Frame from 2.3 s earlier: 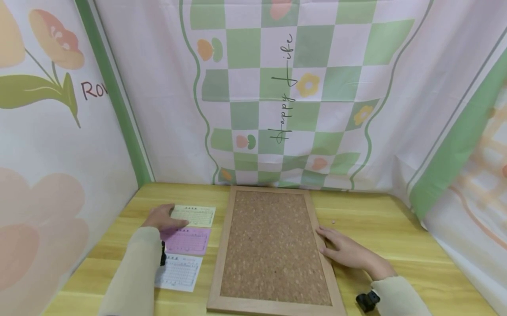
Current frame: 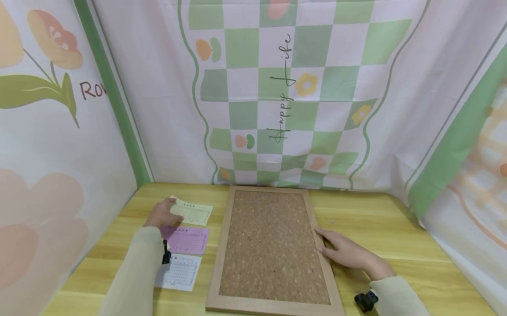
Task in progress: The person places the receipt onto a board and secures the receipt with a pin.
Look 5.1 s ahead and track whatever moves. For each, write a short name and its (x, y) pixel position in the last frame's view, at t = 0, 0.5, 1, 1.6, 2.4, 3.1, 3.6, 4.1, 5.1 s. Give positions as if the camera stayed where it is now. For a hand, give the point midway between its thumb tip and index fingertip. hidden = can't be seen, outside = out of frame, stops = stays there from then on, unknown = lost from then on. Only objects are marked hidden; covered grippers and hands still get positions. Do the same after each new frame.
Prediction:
yellow paper receipt: (189, 212) (189, 211) (188, 211) (188, 209) (187, 207) (189, 202) (195, 200) (198, 201) (210, 199)
left hand: (188, 209) (181, 204) (181, 202) (180, 202) (181, 201) (184, 196) (188, 195) (191, 197) (202, 195)

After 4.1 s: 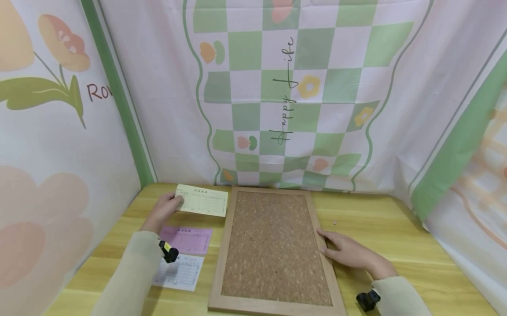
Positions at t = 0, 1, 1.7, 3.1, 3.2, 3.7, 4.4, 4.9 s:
yellow paper receipt: (201, 201) (213, 200) (220, 200) (238, 202) (240, 203) (245, 203) (254, 206) (260, 206)
left hand: (194, 197) (205, 196) (213, 196) (231, 198) (232, 198) (238, 199) (247, 201) (252, 201)
right hand: (328, 239) (327, 238) (324, 229) (308, 217) (307, 216) (301, 214) (293, 212) (294, 215)

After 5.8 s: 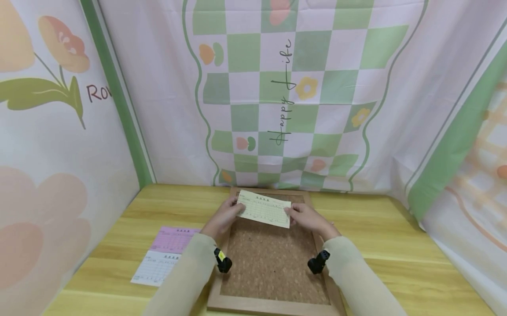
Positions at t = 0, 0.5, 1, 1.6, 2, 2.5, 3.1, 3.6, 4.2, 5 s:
yellow paper receipt: (264, 209) (267, 209) (269, 212) (271, 213) (270, 215) stops
left hand: (256, 203) (256, 204) (256, 208) (258, 212) (257, 213) (258, 214) (257, 218) stops
right hand: (299, 213) (302, 213) (304, 214) (306, 217) stops

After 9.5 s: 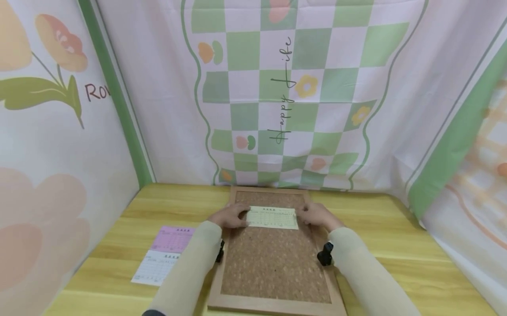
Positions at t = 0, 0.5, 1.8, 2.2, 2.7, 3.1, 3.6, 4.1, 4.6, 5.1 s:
right hand: (310, 215) (316, 210) (339, 216) (342, 219) stops

